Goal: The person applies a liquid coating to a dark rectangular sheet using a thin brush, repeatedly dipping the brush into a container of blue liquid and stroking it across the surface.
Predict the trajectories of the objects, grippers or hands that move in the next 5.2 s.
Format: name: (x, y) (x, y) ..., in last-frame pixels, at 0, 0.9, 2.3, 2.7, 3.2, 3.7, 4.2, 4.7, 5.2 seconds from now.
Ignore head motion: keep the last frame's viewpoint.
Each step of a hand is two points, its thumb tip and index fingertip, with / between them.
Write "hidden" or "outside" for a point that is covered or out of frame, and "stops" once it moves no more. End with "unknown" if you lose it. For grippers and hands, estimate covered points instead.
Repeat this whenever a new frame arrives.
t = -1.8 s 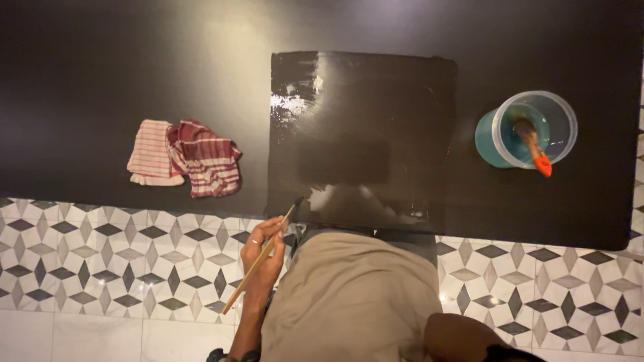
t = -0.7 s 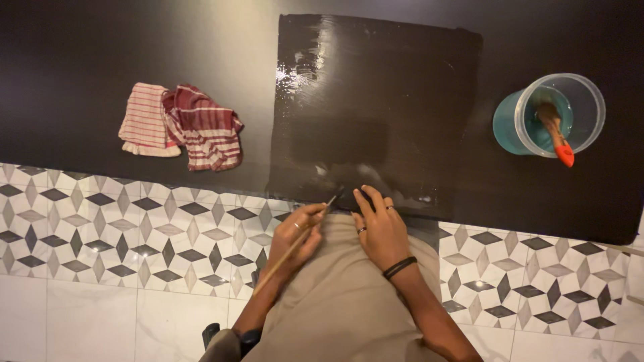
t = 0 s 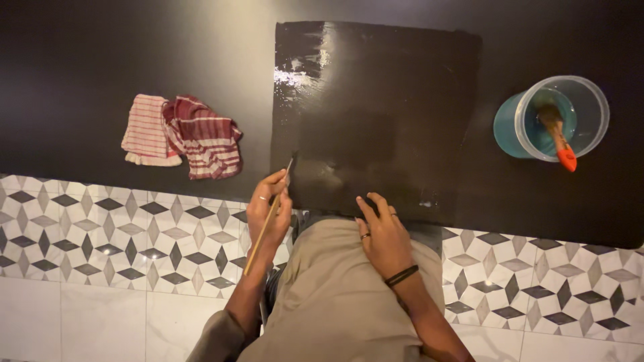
thin wooden paintbrush: (271, 213) (320, 232) (387, 220) (367, 231) (292, 246) (330, 248) (325, 240) (250, 236) (297, 232)
left hand: (287, 192)/(285, 182) (341, 212)/(340, 206) (409, 214)/(418, 202) (390, 227)/(397, 216) (316, 231)/(318, 223) (353, 242)/(358, 232) (347, 238)/(355, 227) (283, 226)/(284, 220) (323, 215)/(324, 206)
right hand: (359, 221)/(360, 198) (369, 219)/(368, 203) (494, 184)/(495, 169) stops

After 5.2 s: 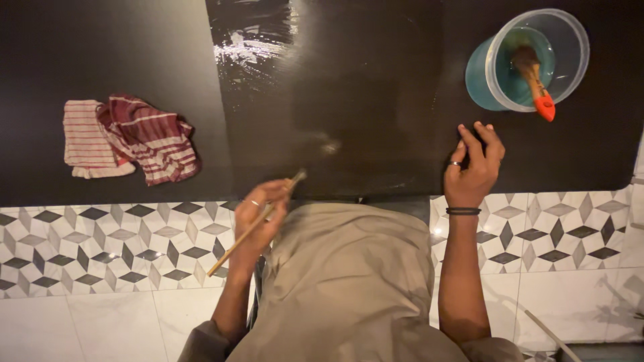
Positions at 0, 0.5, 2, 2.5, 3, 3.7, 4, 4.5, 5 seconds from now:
thin wooden paintbrush: (258, 222) (311, 230) (318, 174) (228, 119) (368, 161) (282, 101) (365, 131) (232, 70) (359, 97)
left hand: (284, 200)/(283, 191) (331, 214)/(333, 206) (334, 149)/(334, 143) (247, 97)/(245, 89) (382, 139)/(385, 128) (291, 76)/(290, 65) (378, 113)/(381, 101) (238, 44)/(235, 36) (375, 79)/(376, 68)
right hand: (462, 144)/(463, 127) (463, 145)/(463, 130) (464, 137)/(465, 125) (462, 126)/(462, 112) (456, 124)/(453, 111) stops

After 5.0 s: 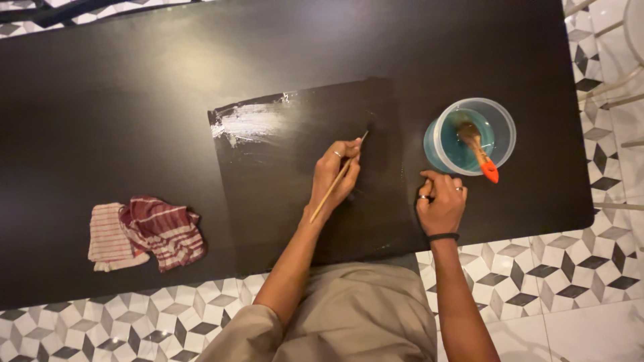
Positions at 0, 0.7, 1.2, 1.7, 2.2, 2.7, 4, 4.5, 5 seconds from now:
thin wooden paintbrush: (341, 173) (276, 151) (360, 135) (362, 131) (371, 127) (364, 128) (359, 257) (341, 157) (344, 143)
left hand: (352, 157)/(351, 149) (277, 134)/(274, 130) (364, 119)/(363, 108) (369, 114)/(369, 109) (378, 109)/(376, 105) (378, 116)/(374, 110) (381, 260)/(385, 252) (363, 152)/(363, 152) (355, 126)/(353, 121)
right hand: (427, 183)/(423, 175) (427, 181)/(423, 173) (425, 181)/(420, 173) (425, 181)/(421, 173) (425, 181)/(422, 173) (426, 181)/(422, 173) (438, 176)/(437, 169) stops

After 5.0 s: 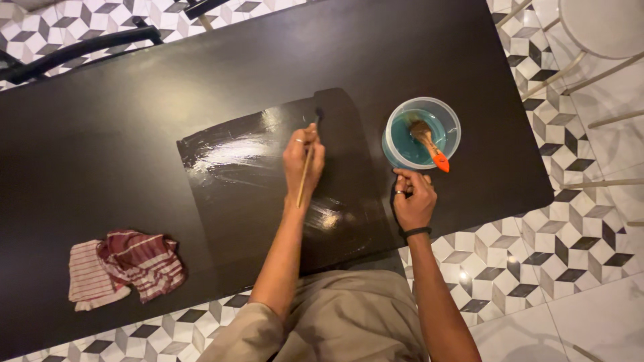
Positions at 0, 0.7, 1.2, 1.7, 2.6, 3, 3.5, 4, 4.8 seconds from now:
thin wooden paintbrush: (309, 158) (299, 144) (221, 172) (177, 191) (195, 268) (199, 254) (193, 222) (240, 297) (248, 299)
left hand: (316, 140)/(314, 137) (306, 129)/(300, 124) (223, 155)/(216, 152) (176, 174)/(171, 175) (201, 246)/(196, 240) (204, 233)/(196, 225) (197, 202)/(191, 199) (248, 269)/(242, 269) (255, 268)/(249, 268)

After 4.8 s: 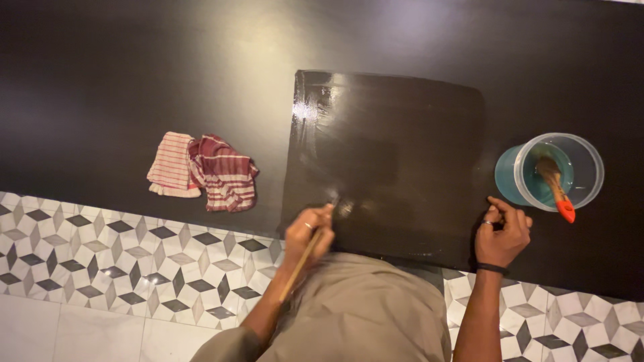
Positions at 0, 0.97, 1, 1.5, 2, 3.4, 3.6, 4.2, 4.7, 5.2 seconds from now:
thin wooden paintbrush: (310, 249) (344, 228) (354, 230) (359, 222) (309, 176) (374, 182) (416, 211) (294, 136) (377, 175) (370, 162)
left hand: (326, 224)/(322, 222) (361, 204)/(361, 196) (371, 209)/(372, 200) (380, 208)/(381, 199) (317, 158)/(314, 152) (376, 164)/(382, 142) (428, 192)/(435, 176) (310, 118)/(309, 118) (384, 157)/(389, 143) (387, 147)/(387, 147)

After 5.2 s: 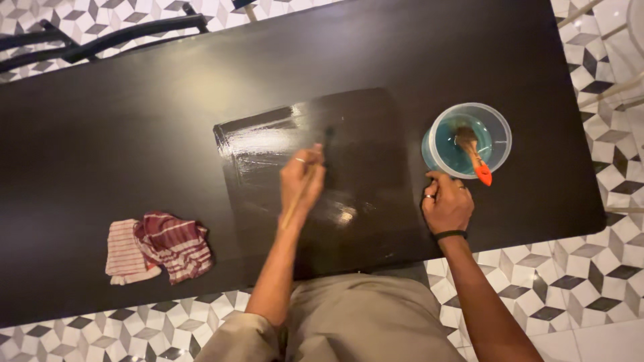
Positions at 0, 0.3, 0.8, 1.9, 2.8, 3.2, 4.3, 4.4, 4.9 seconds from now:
thin wooden paintbrush: (307, 179) (292, 166) (315, 159) (335, 144) (332, 243) (240, 192) (275, 219) (250, 210) (268, 226)
left hand: (318, 159)/(318, 159) (297, 149)/(294, 144) (325, 143)/(324, 139) (355, 133)/(352, 134) (361, 240)/(358, 240) (259, 171)/(257, 173) (294, 203)/(295, 203) (268, 189)/(268, 190) (277, 203)/(275, 203)

